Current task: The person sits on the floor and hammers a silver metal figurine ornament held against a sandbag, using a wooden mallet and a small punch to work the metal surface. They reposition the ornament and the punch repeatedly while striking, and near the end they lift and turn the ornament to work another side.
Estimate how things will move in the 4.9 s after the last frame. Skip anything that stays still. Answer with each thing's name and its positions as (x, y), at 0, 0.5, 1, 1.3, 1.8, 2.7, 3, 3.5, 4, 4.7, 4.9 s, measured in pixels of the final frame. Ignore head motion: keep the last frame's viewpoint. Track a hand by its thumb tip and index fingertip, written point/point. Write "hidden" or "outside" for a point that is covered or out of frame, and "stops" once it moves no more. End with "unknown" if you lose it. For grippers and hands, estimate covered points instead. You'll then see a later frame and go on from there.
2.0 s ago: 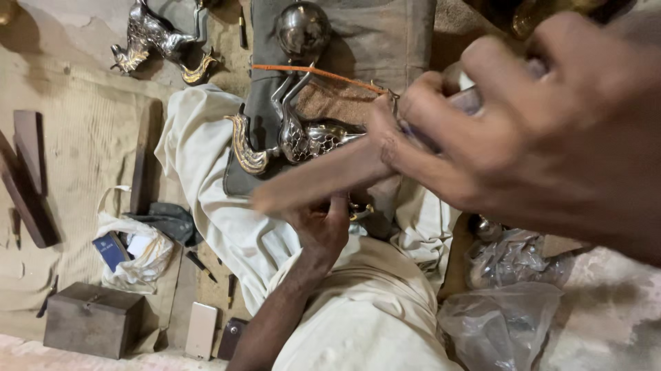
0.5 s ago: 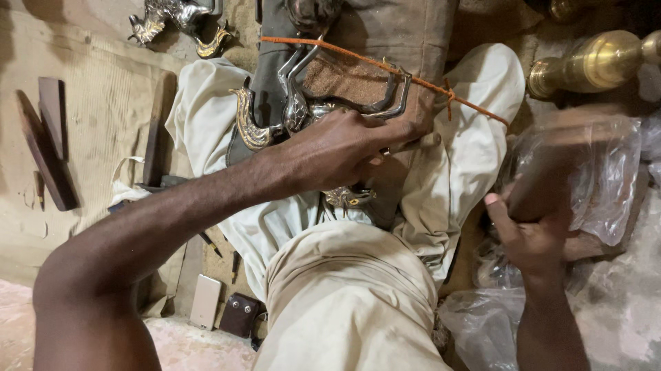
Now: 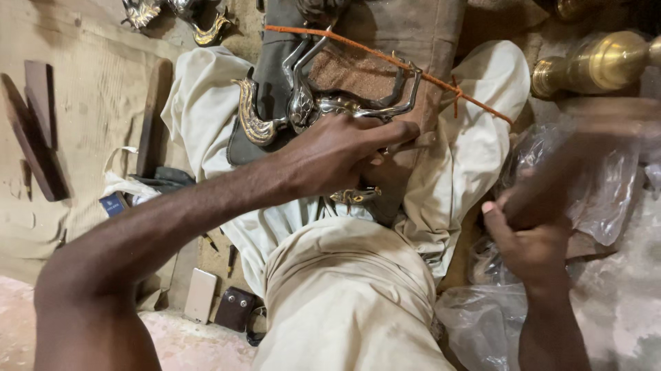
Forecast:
wooden mallet stick: (563, 170) (481, 202) (496, 253) (499, 210) (542, 213) (480, 54) (396, 44) (484, 51) (516, 129) (462, 52) outside
small metal punch: (418, 142) (422, 168) (408, 189) (427, 170) (429, 172) (341, 118) (318, 133) (365, 110) (408, 134) (361, 109) (348, 102)
left hand: (376, 167)/(416, 133) (386, 172)/(430, 156) (397, 197)/(417, 190) (384, 173)/(428, 164) (390, 168)/(436, 160) (344, 145)/(342, 98) (343, 148)/(316, 116) (361, 135)/(379, 92) (373, 149)/(412, 125) (353, 134)/(361, 93) (333, 141)/(348, 86)
right hand: (497, 209)/(517, 178) (455, 223)/(488, 211) (447, 223)/(464, 222) (461, 207)/(504, 192) (486, 198)/(511, 187) (543, 73)/(529, 23) (497, 63)/outside (527, 82)/(537, 22) (533, 126)/(550, 122) (568, 74)/outside (534, 51)/outside

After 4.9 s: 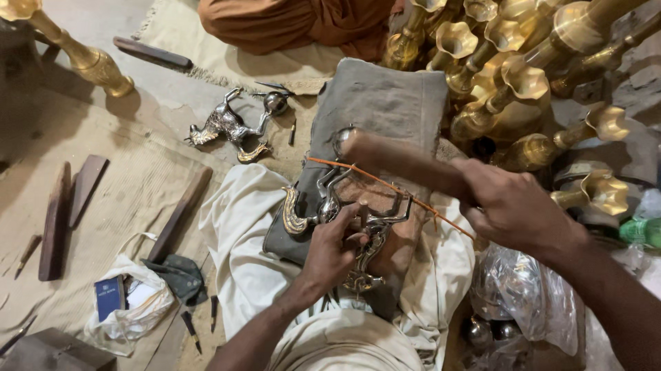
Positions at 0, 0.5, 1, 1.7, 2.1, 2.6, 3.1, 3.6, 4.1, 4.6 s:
wooden mallet stick: (418, 168) (382, 187) (359, 209) (369, 205) (376, 195) (398, 207) (473, 212) (519, 232) (434, 203) (399, 196)
small metal punch: (360, 216) (334, 241) (329, 250) (336, 237) (341, 230) (353, 239) (406, 232) (409, 237) (389, 220) (353, 227)
left hand: (348, 242)/(362, 207) (351, 242)/(340, 231) (355, 250)/(336, 239) (356, 245)/(338, 237) (357, 242)/(346, 230) (367, 248)/(356, 232) (389, 239)/(413, 228) (392, 247)/(408, 231) (373, 238)/(390, 210) (354, 240)/(356, 222)
right hand: (465, 198)/(454, 164) (442, 192)/(423, 164) (408, 201)/(397, 177) (407, 193)/(382, 172) (439, 196)/(417, 173) (464, 213)/(440, 186) (475, 238)/(487, 228) (474, 242)/(486, 238) (473, 218)/(480, 197) (449, 202)/(440, 175)

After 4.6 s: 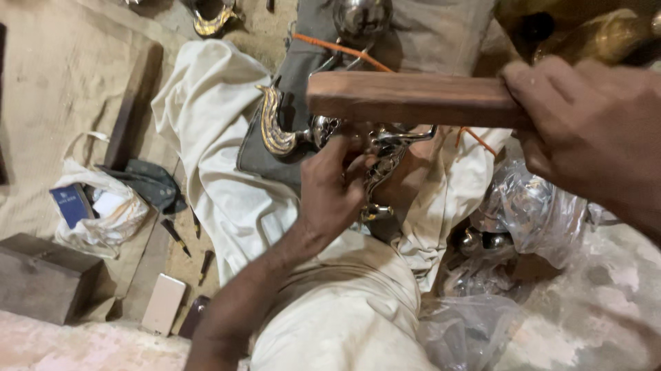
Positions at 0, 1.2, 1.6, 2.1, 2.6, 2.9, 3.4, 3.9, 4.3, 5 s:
wooden mallet stick: (434, 100) (437, 100) (475, 109) (508, 149) (516, 143) (492, 100) (430, 85) (407, 107) (481, 122) (520, 190)
small metal punch: (356, 144) (355, 145) (374, 135) (444, 153) (442, 145) (403, 122) (345, 132) hidden hidden (458, 166)
left hand: (356, 161)/(362, 138) (375, 151)/(364, 125) (362, 160)/(381, 108) (405, 158)/(453, 143) (407, 158)/(450, 138) (371, 151)/(412, 109) (373, 145)/(353, 134) (373, 150)/(369, 135) (377, 169)/(412, 127) (412, 157)/(464, 156)
right hand: (513, 116)/(515, 69) (527, 127)/(517, 63) (550, 153)/(558, 101) (487, 183)/(528, 161) (522, 155)/(556, 137) (542, 131)/(553, 97) (525, 102)/(518, 45) (523, 120)/(521, 67) (534, 146)/(558, 106) (469, 209)/(507, 202)

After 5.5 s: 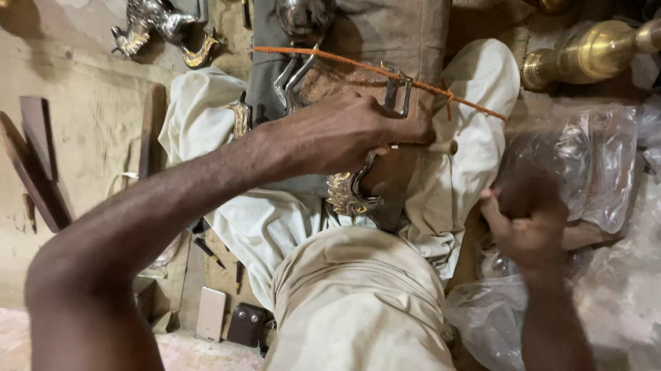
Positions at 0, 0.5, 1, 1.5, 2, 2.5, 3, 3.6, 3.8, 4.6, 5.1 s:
wooden mallet stick: (537, 170) (471, 118) (505, 120) (504, 142) (494, 162) (487, 156) (446, 98) (437, 92) (442, 103) (340, 93) (434, 77)
small metal punch: (426, 146) (367, 122) (381, 135) (336, 127) (391, 162) (382, 161) (340, 136) hidden hidden (299, 156) (311, 140)
left hand: (382, 146)/(423, 133) (359, 142)/(366, 121) (370, 159)/(391, 125) (346, 160)/(346, 107) (362, 166)/(393, 149) (366, 177)/(379, 155) (325, 150)/(344, 123) (344, 162)/(334, 122) (332, 167)/(333, 131) (323, 153)/(292, 140) (331, 150)/(308, 106)
right hand: (486, 191)/(511, 166) (521, 167)/(528, 110) (496, 166)/(528, 115) (469, 188)/(503, 164) (474, 184)/(514, 164) (496, 164)/(511, 166) (506, 123)/(505, 83) (510, 116)/(515, 79) (519, 132)/(517, 77) (444, 88)/(407, 47) (538, 99)/(509, 65)

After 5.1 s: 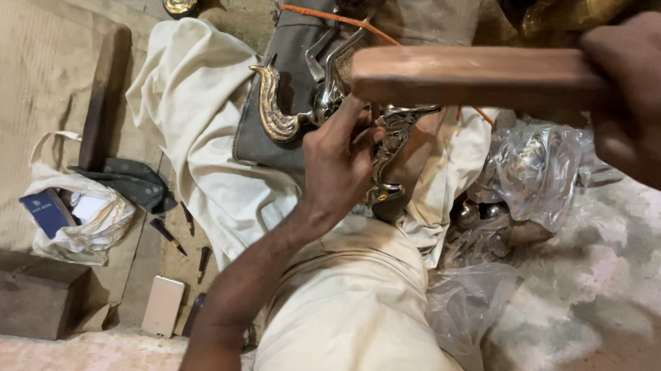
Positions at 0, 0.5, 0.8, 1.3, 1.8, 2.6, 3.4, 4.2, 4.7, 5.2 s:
wooden mallet stick: (491, 77) (592, 134) (504, 205) (519, 279) (471, 248) (539, 247) (476, 57) (554, 108) (515, 202) (495, 171)
small metal punch: (359, 118) (437, 127) (438, 165) (416, 192) (405, 193) (433, 175) (355, 111) (431, 104) (458, 154) (437, 123)
left hand: (373, 132)/(369, 81) (398, 142)/(449, 119) (409, 161)/(435, 156) (403, 175)/(440, 187) (399, 174)/(442, 181) (396, 170)/(437, 168) (383, 127)/(348, 91) (388, 128)/(445, 96) (410, 144)/(480, 146) (429, 105)/(472, 66)
right hand: (584, 113)/(568, 78) (530, 193)/(558, 165) (476, 219)/(526, 205) (456, 209)/(474, 215) (457, 206)/(478, 218) (476, 202)/(526, 206) (543, 84)/(579, 8) (562, 150)/(593, 110) (491, 201)/(526, 191) (475, 197)/(518, 172)

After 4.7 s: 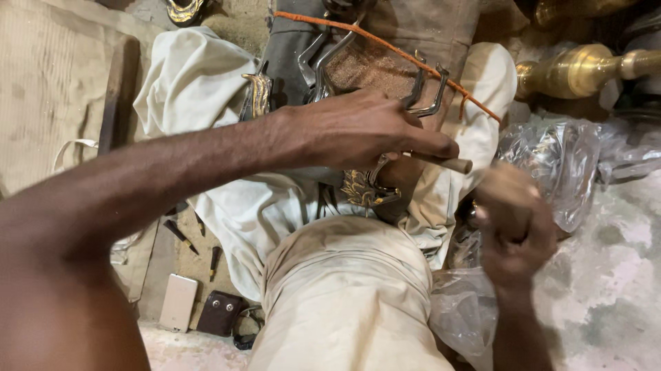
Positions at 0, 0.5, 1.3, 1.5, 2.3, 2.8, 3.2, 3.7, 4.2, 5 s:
wooden mallet stick: (508, 204) (491, 172) (482, 16) (509, 35) (525, 158) (583, 215) (547, 198) (574, 188) (533, 208) (524, 173)
small metal punch: (440, 161) (419, 131) (386, 83) (399, 89) (444, 123) (464, 152) (462, 151) (455, 126) (464, 158) (457, 115)
left hand: (395, 150)/(461, 153) (412, 114)/(450, 76) (394, 114)/(378, 56) (387, 120)/(411, 52) (414, 132)/(470, 106) (414, 143)/(479, 138) (412, 142)/(478, 135) (413, 134)/(477, 109) (417, 146)/(465, 144) (418, 126)/(465, 109)
right hand: (485, 202)/(519, 193) (472, 198)/(514, 173) (589, 50)/outside (601, 81)/(584, 23) (544, 182)/(574, 168) (494, 224)/(539, 207) (491, 222)/(537, 205) (489, 216)/(536, 193) (478, 222)/(515, 218) (512, 210)/(534, 185)

